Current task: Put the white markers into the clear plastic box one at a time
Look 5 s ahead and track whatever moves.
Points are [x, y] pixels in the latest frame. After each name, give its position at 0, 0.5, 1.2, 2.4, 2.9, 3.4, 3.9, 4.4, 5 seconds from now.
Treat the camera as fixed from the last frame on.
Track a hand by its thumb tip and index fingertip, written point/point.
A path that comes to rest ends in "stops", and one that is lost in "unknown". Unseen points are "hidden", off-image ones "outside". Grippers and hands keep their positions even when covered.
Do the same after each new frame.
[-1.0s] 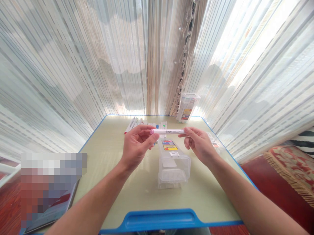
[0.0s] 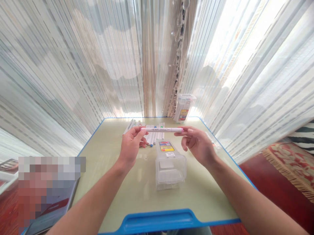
white marker with pink cap: [164, 130] [164, 131] [164, 130] [195, 136] [223, 179] [179, 179] [165, 170] [162, 168] [163, 169]
left hand: [147, 130]/[147, 129] [150, 131]/[149, 131] [148, 131]/[147, 131] [143, 129]/[150, 136] [154, 137]/[155, 141] [161, 147]/[166, 150] [161, 147]/[166, 153] stops
right hand: [188, 130]/[179, 129] [187, 136]/[180, 130] [183, 130]/[181, 130] [225, 144]/[221, 140] [261, 199]/[259, 187] [187, 198]/[188, 191] [167, 183]/[166, 176] [160, 182]/[163, 176] [163, 185]/[164, 172]

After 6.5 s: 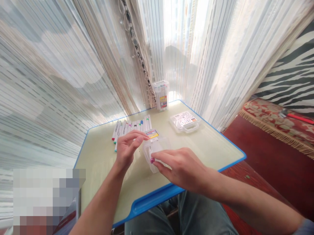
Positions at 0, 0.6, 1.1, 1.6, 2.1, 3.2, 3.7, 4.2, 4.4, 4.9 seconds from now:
left hand: [143, 138]/[148, 141] [142, 138]/[148, 141] [142, 139]/[148, 141] [142, 138]/[148, 141] [142, 138]/[148, 140] [132, 131]/[136, 133] [131, 133]/[134, 137] [107, 135]/[109, 133] [111, 136]/[112, 135] [110, 139]/[111, 139]
right hand: [156, 164]/[152, 160] [155, 165]/[152, 161] [152, 166]/[150, 160] [153, 165]/[152, 161] [153, 167]/[149, 156] [158, 109]/[159, 115] [158, 117]/[157, 121] stops

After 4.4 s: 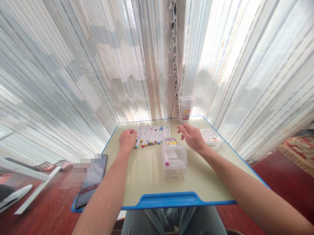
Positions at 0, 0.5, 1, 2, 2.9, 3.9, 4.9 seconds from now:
white marker with red cap: [138, 128] [137, 129] [139, 118] [176, 126] [174, 127] [173, 125] [173, 125]
left hand: [135, 132]/[135, 132] [133, 135]/[134, 135] [136, 126]/[136, 125] [160, 129]/[163, 127] [164, 133]/[164, 130] [156, 128]/[158, 127] [155, 130]/[158, 127]
right hand: [180, 126]/[178, 131] [180, 127]/[178, 131] [181, 127]/[178, 130] [182, 124]/[177, 125] [182, 126]/[179, 126] stops

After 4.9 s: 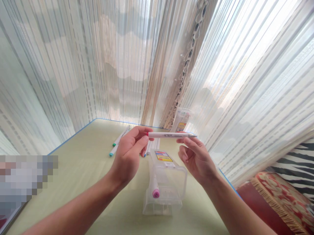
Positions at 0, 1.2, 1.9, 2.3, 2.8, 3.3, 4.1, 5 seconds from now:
left hand: [148, 137]/[152, 133] [149, 136]/[153, 134] [150, 136]/[153, 134] [151, 135]/[154, 132] [154, 136]/[155, 135] [157, 139]/[157, 133] [158, 138]/[158, 137] [155, 138]/[157, 133]
right hand: [184, 138]/[181, 138] [185, 139]/[183, 140] [185, 138]/[183, 140] [185, 138]/[183, 140] [188, 134]/[182, 135] [189, 134]/[185, 139] [192, 135]/[188, 140] [192, 133]/[187, 140]

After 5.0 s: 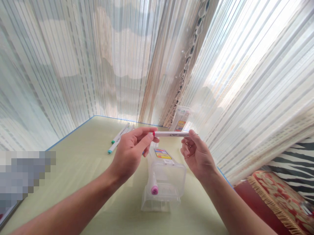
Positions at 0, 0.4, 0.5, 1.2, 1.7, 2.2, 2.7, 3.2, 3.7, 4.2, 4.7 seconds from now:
left hand: [154, 136]/[156, 131] [156, 134]/[157, 132] [155, 134]/[157, 132] [154, 133]/[155, 132] [156, 136]/[155, 133] [159, 138]/[158, 136] [155, 135]/[159, 135] [155, 138]/[158, 135] [154, 136]/[158, 136] [157, 139]/[157, 134] [161, 140]/[159, 139]
right hand: [191, 131]/[186, 138] [192, 130]/[187, 139] [191, 130]/[187, 139] [190, 132]/[185, 139] [187, 133]/[185, 138] [186, 134]/[181, 134] [184, 136]/[179, 134] [185, 135]/[181, 133] [187, 134]/[181, 133] [186, 134]/[180, 133] [182, 139]/[179, 135]

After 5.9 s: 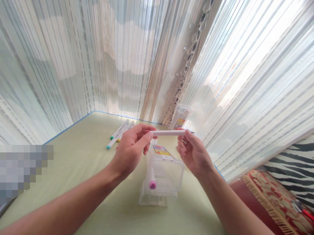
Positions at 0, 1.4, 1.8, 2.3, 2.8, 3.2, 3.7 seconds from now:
left hand: [155, 134]/[156, 132] [158, 135]/[158, 134] [152, 133]/[157, 133] [158, 140]/[160, 136] [157, 135]/[158, 131] [160, 138]/[158, 132] [160, 141]/[159, 134]
right hand: [186, 130]/[179, 131] [181, 136]/[178, 131] [183, 134]/[180, 131] [186, 130]/[179, 132] [187, 131]/[183, 127] stops

